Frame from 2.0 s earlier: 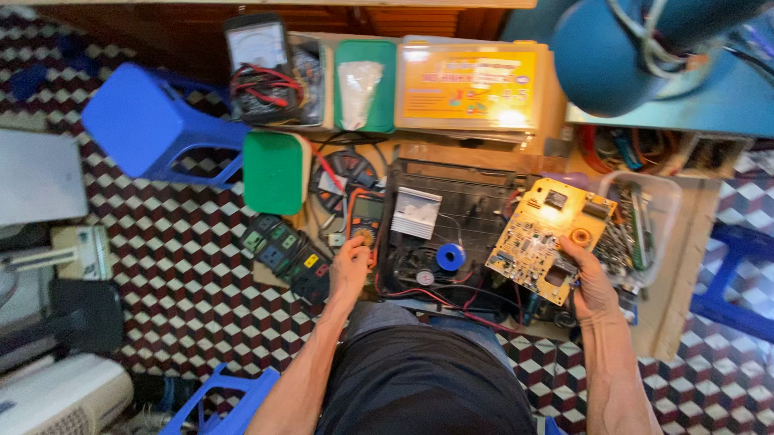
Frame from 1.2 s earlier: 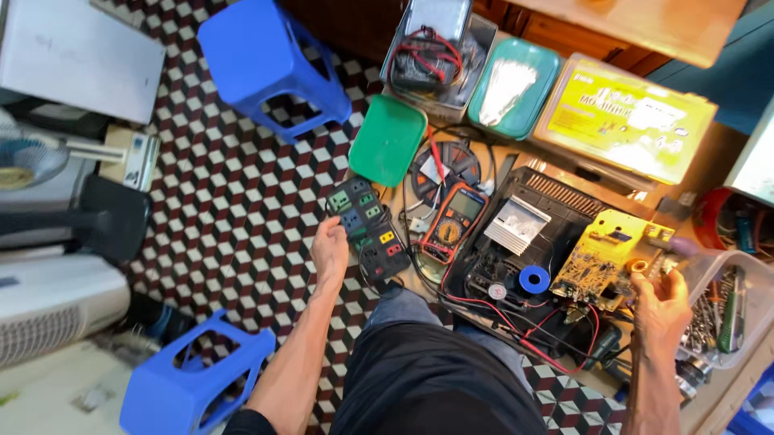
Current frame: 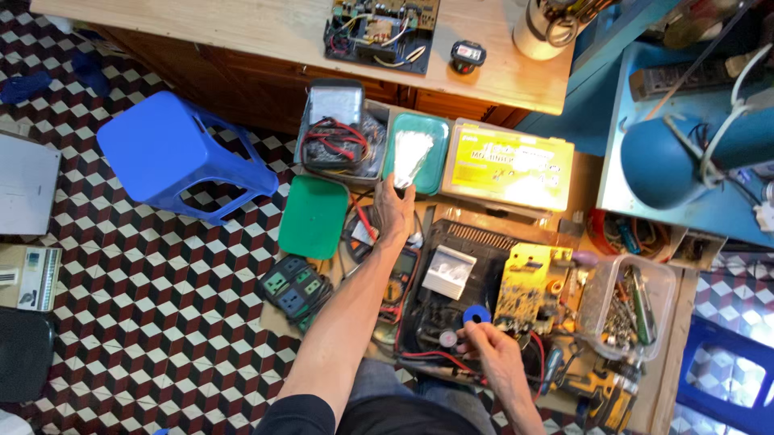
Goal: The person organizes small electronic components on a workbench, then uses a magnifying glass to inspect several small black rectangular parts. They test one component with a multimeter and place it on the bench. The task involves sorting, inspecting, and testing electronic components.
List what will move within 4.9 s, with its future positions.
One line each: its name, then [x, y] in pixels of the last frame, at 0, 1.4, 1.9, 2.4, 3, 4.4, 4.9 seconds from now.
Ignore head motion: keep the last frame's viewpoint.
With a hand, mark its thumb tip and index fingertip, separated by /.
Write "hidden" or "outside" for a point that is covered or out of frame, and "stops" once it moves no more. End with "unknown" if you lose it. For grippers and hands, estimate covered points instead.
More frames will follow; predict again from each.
bag of white cable ties: [410, 157] [443, 206] [444, 217] [447, 232] [460, 234] [423, 220] [432, 185]
left hand: [413, 185]/[391, 172] [421, 201]/[425, 197] [427, 214]/[428, 212] [430, 227]/[434, 220] [421, 206]/[431, 203] [399, 227]/[412, 220] [345, 180]/[313, 163]
right hand: [471, 325]/[460, 335] [444, 220]/[433, 228] [436, 231]/[439, 231] [452, 230]/[434, 236] [465, 234]/[431, 251] [450, 226]/[444, 215] [428, 189]/[428, 190]

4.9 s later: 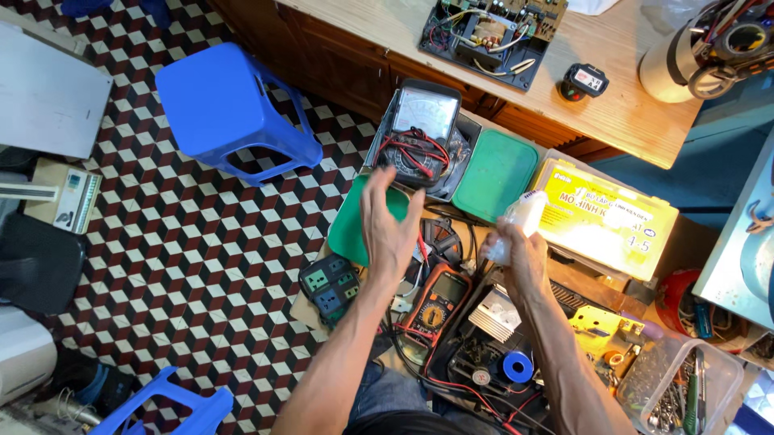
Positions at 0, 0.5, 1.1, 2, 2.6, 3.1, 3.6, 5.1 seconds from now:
bag of white cable ties: [515, 226] [507, 235] [445, 249] [425, 272] [657, 244] [643, 308] [633, 357] [495, 170]
green plastic lid: [359, 221] [359, 221] [362, 223] [377, 260] [603, 217] [524, 155] [541, 148] [530, 171]
white plastic tub of components: hidden hidden [366, 223] [387, 244] [618, 209] [610, 213] stops
left hand: [420, 195]/[390, 168] [463, 166]/[405, 94] [343, 224]/[329, 216] [349, 252]/[345, 256] [570, 196]/[557, 193] [489, 162]/[479, 156] [520, 173]/[522, 162] [358, 275]/[359, 262]
right hand: [502, 222]/[499, 221] [492, 238]/[488, 233] [431, 259]/[433, 255] [415, 285]/[412, 274] [621, 256]/[623, 250] [616, 306]/[615, 297] [645, 358]/[623, 340] [549, 267]/[551, 252]

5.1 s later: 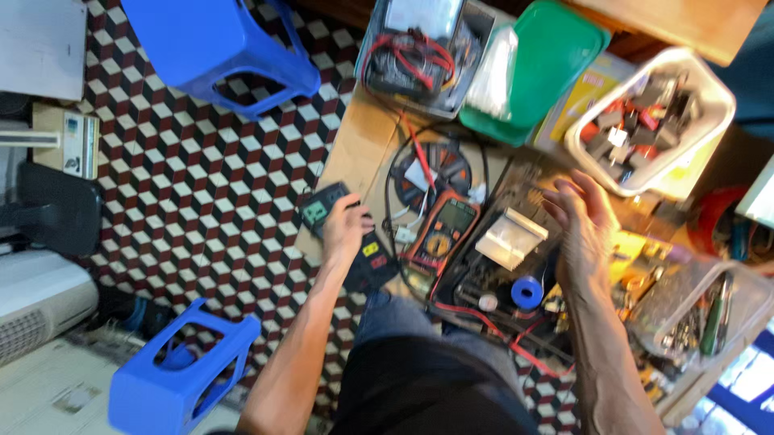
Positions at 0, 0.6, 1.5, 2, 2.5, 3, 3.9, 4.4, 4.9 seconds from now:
left hand: [357, 209]/[358, 195] [415, 243]/[418, 232] [467, 283]/[468, 275] [692, 245]/[671, 239] [634, 214]/[638, 216] outside outside [586, 158]/[584, 114] [625, 113]/[642, 63]
right hand: [566, 190]/[571, 172] [576, 305]/[571, 288] [602, 325]/[593, 334] outside unknown

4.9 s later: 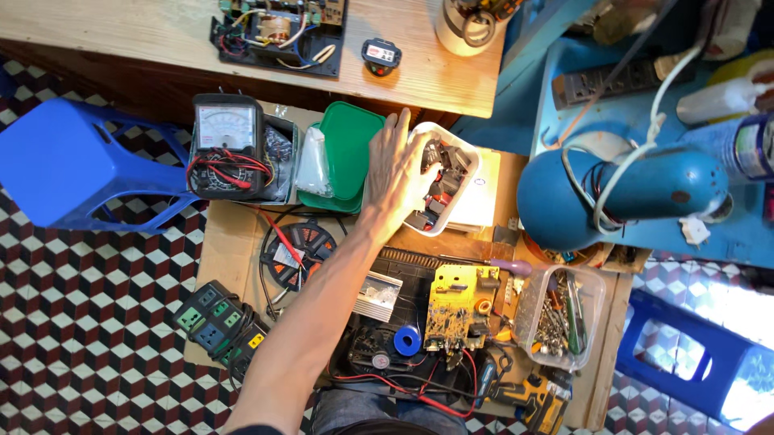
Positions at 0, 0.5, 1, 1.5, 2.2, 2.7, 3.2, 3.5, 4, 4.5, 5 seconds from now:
small black rectangular component: hidden hidden hidden hidden hidden hidden hidden hidden [481, 207] [489, 226] [489, 223]
left hand: [432, 170]/[423, 135] [431, 175]/[429, 155] [423, 156]/[425, 132] [413, 194]/[408, 167] [439, 179]/[438, 149] [432, 176]/[433, 158] [452, 176]/[453, 150] [460, 170]/[455, 155] [479, 225]/[494, 188] [488, 250]/[490, 209] [485, 237]/[495, 207]
right hand: [756, 352]/[772, 341] [548, 357]/[557, 336] [440, 320]/[448, 298] [444, 311]/[451, 292] [451, 303]/[453, 285] [451, 301]/[454, 284] [456, 305]/[458, 287] [454, 307]/[456, 289] [492, 242]/[483, 230] [504, 237]/[500, 218] [496, 236]/[501, 219]

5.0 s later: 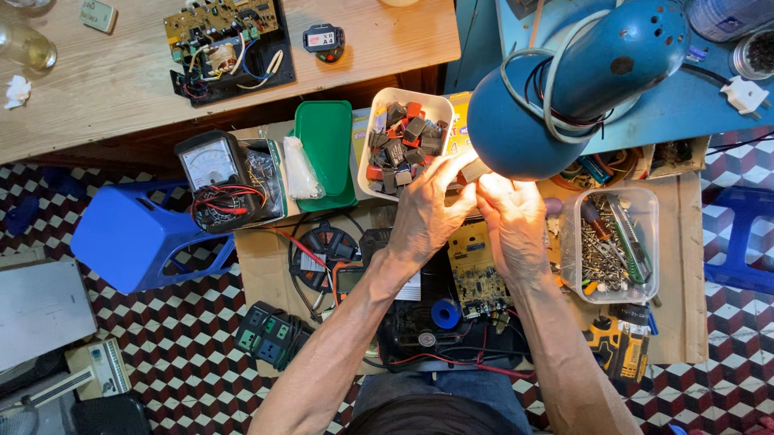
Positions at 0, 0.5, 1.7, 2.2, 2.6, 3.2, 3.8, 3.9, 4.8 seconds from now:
small black rectangular component: [474, 170] [474, 171] [477, 175] [480, 175] [454, 244] [456, 321] [458, 347] [459, 349] [470, 364]
left hand: [472, 187]/[472, 151] [471, 187]/[472, 153] [476, 188]/[480, 154] [475, 192]/[481, 158] [457, 257]/[457, 227] [439, 334]/[451, 307] [454, 368]/[448, 338] [457, 373]/[450, 341] [468, 384]/[461, 360]
right hand: [486, 182]/[491, 160] [487, 183]/[491, 166] [490, 183]/[497, 165] [492, 185]/[495, 164] [471, 234]/[462, 225] [469, 341]/[466, 319] [475, 361]/[482, 318] [476, 364]/[483, 320] [488, 374]/[480, 345]

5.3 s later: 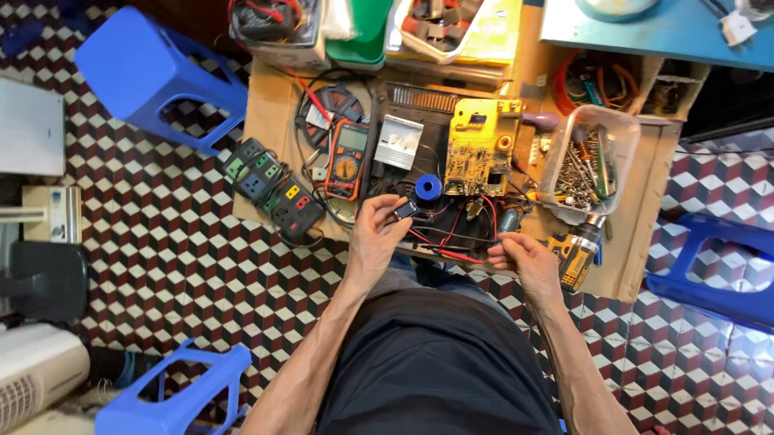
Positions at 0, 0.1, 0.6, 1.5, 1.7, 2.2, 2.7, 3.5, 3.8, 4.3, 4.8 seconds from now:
small black rectangular component: [405, 209] [407, 207] [411, 181] [256, 186] [283, 151] [426, 136] [467, 126] hidden hidden hidden hidden
small black rectangular component: hidden hidden hidden hidden hidden hidden hidden [476, 51] [490, 44] [492, 35] [493, 35]
left hand: [406, 221]/[395, 201] [411, 217]/[402, 199] [406, 191]/[404, 183] [245, 192]/[252, 191] [274, 154]/[280, 157] [415, 123]/[420, 140] [455, 53]/[464, 34] [481, 56]/[485, 44] [484, 53]/[496, 38] [490, 43]/[499, 30] [489, 36]/[495, 38]
right hand: [507, 238]/[496, 234] [508, 243]/[498, 239] [484, 235]/[476, 231] [405, 202]/[399, 217] [415, 195]/[406, 205] [422, 147]/[431, 132] [483, 125]/[475, 119] [502, 60]/[493, 56] [509, 51]/[501, 49] [509, 48]/[504, 45] [511, 45]/[504, 47]

